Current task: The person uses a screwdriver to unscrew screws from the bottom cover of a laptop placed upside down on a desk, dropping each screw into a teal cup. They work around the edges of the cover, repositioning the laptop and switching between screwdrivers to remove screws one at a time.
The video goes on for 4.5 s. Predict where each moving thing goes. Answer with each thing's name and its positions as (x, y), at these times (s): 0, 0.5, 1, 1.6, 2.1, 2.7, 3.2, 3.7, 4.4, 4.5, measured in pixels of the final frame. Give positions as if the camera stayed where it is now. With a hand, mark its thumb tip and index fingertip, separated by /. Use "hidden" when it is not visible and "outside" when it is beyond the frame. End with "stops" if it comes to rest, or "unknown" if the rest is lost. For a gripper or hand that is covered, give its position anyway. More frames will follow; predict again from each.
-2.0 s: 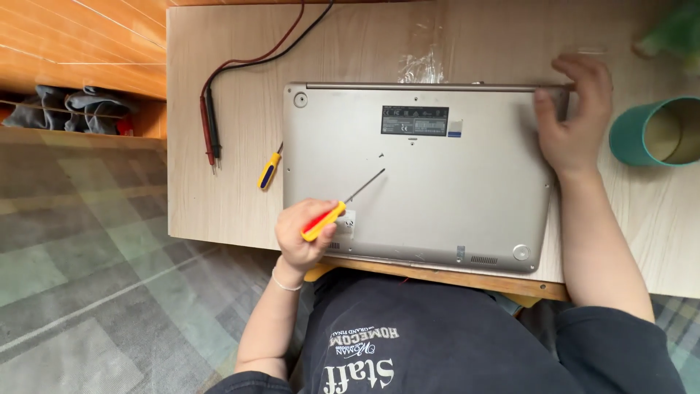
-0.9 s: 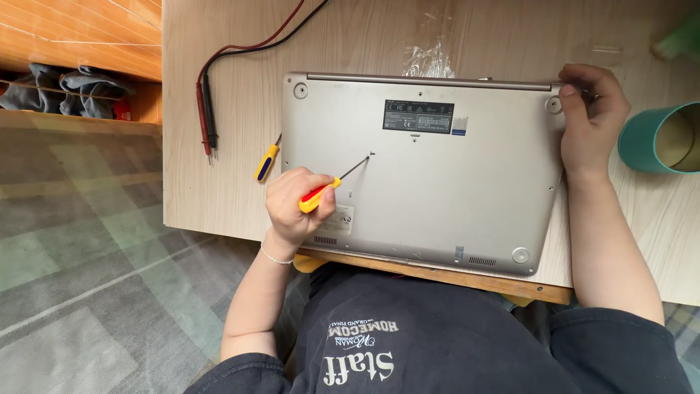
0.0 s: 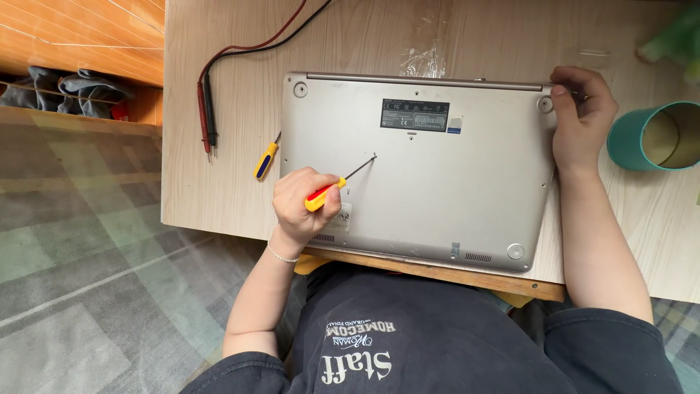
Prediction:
yellow and red screwdriver: (338, 184) (370, 146) (498, 76) (498, 72) (501, 74) (486, 63) (524, 76) (535, 64) (547, 82) hidden
silver laptop with black label: (416, 170) (400, 160) stops
small dark screw: (374, 155) (468, 141) (567, 74) (598, 62) (597, 61) (587, 58) hidden hidden hidden hidden
left hand: (339, 181)/(335, 180) (346, 137)/(357, 138) (492, 58)/(494, 72) (486, 54)/(488, 67) (495, 64)/(493, 72) (474, 45)/(477, 59) (538, 73)/(526, 70) (558, 59)/(533, 61) (557, 80)/(544, 68) (565, 77)/(566, 70)
right hand: (558, 90)/(557, 78) (592, 77)/(570, 76) (566, 82)/(544, 80) (557, 82)/(556, 67) (556, 83)/(539, 79) stops

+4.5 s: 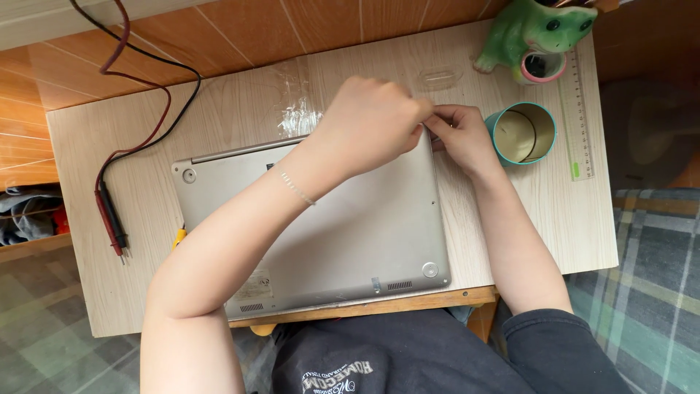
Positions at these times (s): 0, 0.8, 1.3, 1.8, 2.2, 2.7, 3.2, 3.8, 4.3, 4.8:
left hand: (415, 122)/(415, 115) (429, 115)/(424, 112) (450, 122)/(459, 114) (443, 104)/(440, 105) (446, 97)/(444, 89) (458, 112)/(466, 105) (447, 92)/(445, 83) (454, 89)/(443, 91) (440, 118)/(441, 115) (459, 73)/(425, 87)
right hand: (426, 113)/(419, 115) (430, 119)/(428, 121) (436, 111)/(433, 104) (437, 112)/(437, 113) (438, 109)/(438, 111) (436, 104)/(437, 101) (434, 103)/(436, 105) (431, 102)/(436, 105) (437, 101)/(439, 106) (432, 97)/(435, 110)

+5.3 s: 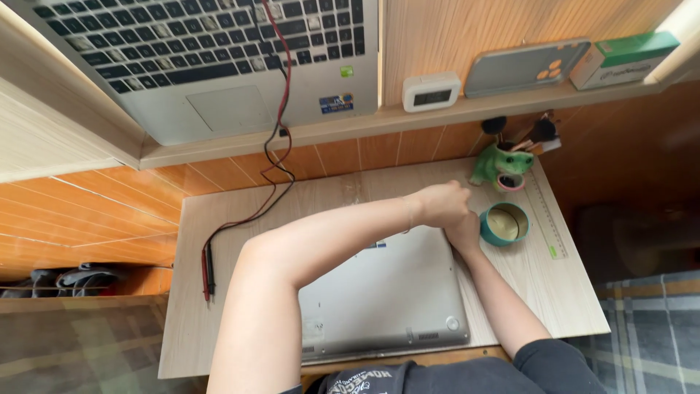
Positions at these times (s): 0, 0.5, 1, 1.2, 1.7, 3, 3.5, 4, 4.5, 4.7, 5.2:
left hand: (454, 217)/(452, 217) (449, 205)/(448, 202) (434, 203)/(433, 198) (439, 212)/(440, 206) (456, 214)/(451, 212) (440, 202)/(441, 198) (449, 219)/(450, 220) (446, 215)/(452, 211) (441, 200)/(446, 195) (443, 199)/(447, 199) (447, 214)/(444, 211)

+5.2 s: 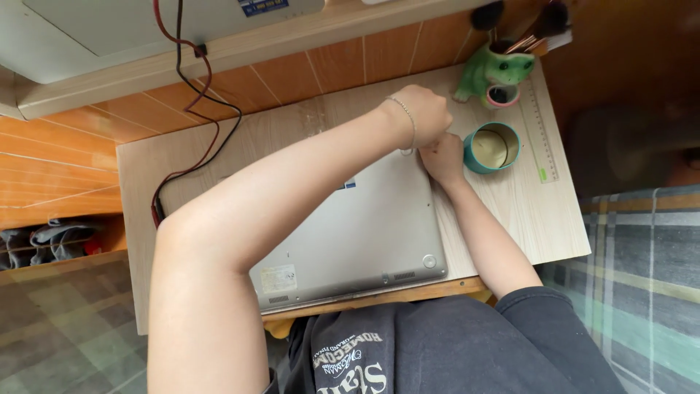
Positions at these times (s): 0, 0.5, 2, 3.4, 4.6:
yellow and red screwdriver: hidden hidden (239, 274) (241, 260) (315, 271)
silver laptop with black label: (334, 227) (334, 227) (341, 233) (343, 213) (343, 213)
teal cup: (492, 149) (492, 149) (492, 149) (485, 156) (398, 200)
left hand: (426, 135)/(422, 132) (428, 124)/(429, 121) (246, 272)/(248, 263) (252, 255)/(251, 246) (314, 282)/(304, 273)
right hand: (423, 139)/(427, 145) (423, 137)/(426, 140) (430, 232)/(443, 204) (461, 181)/(525, 144) (384, 228)/(435, 185)

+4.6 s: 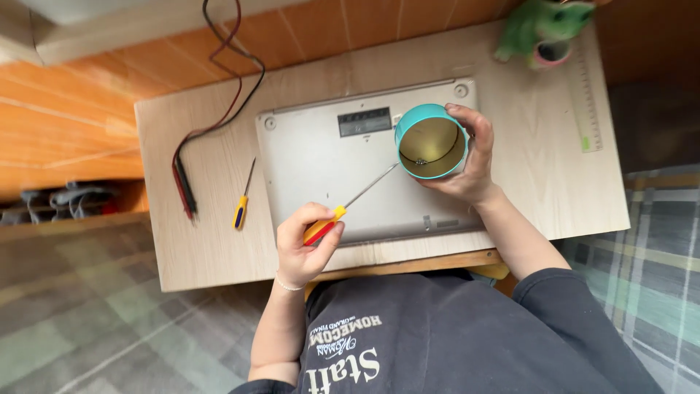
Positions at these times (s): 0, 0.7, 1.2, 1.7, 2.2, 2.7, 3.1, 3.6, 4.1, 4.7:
yellow and red screwdriver: (339, 212) (359, 208) (364, 174) (387, 193) (385, 187) (385, 185) (377, 184) (346, 169) (333, 170) (313, 162)
silver laptop with black label: (375, 165) (375, 165) (375, 165) (375, 165) (375, 165) (375, 165) (375, 165) (375, 165) (375, 165) (360, 152)
teal cup: (431, 141) (421, 160) (427, 140) (432, 130) (425, 136) (424, 137) (427, 135) (493, 97) (527, 144) (527, 144)
small dark screw: hidden (413, 196) (418, 140) (425, 155) (416, 148) (412, 148) (415, 146) (408, 147) (399, 155) (382, 146)
left hand: (337, 224)/(328, 213) (352, 219)/(346, 204) (356, 191)/(347, 175) (394, 214)/(375, 196) (394, 199)/(377, 190) (394, 197)/(377, 189) (381, 198)/(365, 187) (330, 177)/(325, 165) (308, 175)/(310, 165) (286, 164)/(291, 158)
right hand: (412, 173)/(480, 116) (403, 191)/(457, 156) (411, 169)/(465, 126) (408, 159)/(472, 126) (402, 161)/(455, 133) (401, 161)/(454, 135) (403, 161)/(456, 130) (465, 133)/(548, 80) (491, 175)/(566, 153) (374, 235)/(361, 196)

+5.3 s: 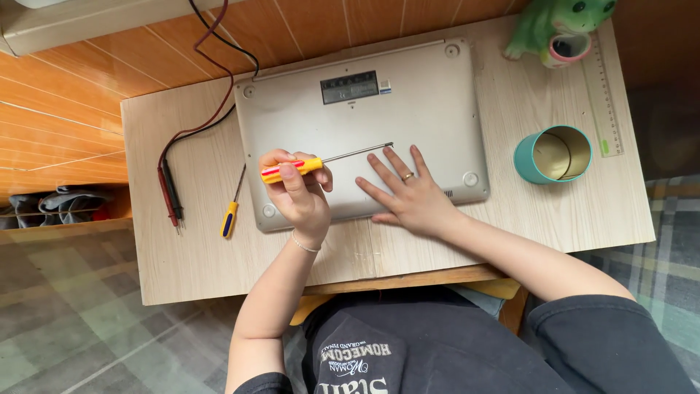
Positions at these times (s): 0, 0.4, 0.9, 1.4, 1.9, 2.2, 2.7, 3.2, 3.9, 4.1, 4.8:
yellow and red screwdriver: (316, 164) (324, 156) (423, 157) (433, 152) (440, 158) (439, 160) (439, 163) (442, 162) (432, 146) stops
silver laptop with black label: (360, 136) (353, 117) stops
small dark screw: (389, 144) (400, 138) (477, 166) (479, 157) (479, 156) (478, 155) (478, 157) (479, 157) (483, 147) stops
left hand: (285, 166)/(292, 159) (293, 157)/(299, 150) (408, 152)/(406, 148) (424, 151)/(420, 147) (434, 162)/(426, 154) (434, 166)/(426, 155) (435, 170)/(427, 157) (439, 167)/(431, 156) (420, 143)/(417, 141) stops
right hand: (373, 222)/(358, 179) (367, 205)/(352, 161) (471, 216)/(468, 204) (490, 183)/(488, 167) (487, 179)/(487, 159) (485, 180)/(484, 161) (483, 182)/(483, 165) (479, 185)/(480, 168) (480, 168)/(486, 171) (484, 166)/(486, 161) (485, 166)/(485, 161)

